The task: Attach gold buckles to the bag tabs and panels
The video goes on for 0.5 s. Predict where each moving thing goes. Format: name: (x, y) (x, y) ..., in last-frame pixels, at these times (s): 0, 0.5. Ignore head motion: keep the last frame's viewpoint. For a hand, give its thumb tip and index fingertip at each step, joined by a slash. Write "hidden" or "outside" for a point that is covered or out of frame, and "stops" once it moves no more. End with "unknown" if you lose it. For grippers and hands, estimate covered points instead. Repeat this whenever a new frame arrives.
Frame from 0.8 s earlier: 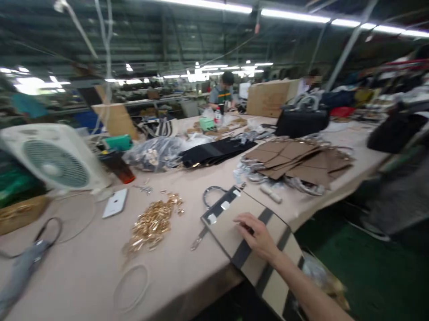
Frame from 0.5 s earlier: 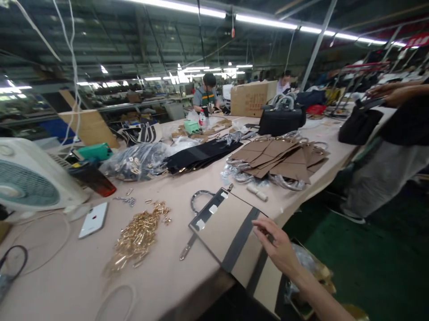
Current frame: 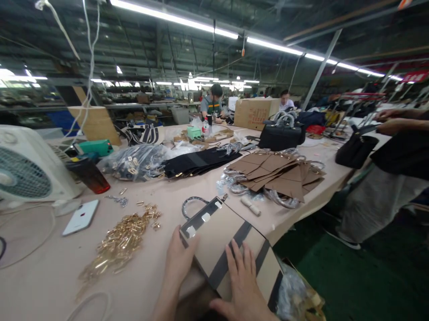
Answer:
black bag panel with beige striped backing and handle: (231, 253) (286, 247)
left hand: (197, 232)/(181, 223) (298, 274)/(292, 240)
right hand: (216, 306)/(225, 247) (276, 281)/(267, 258)

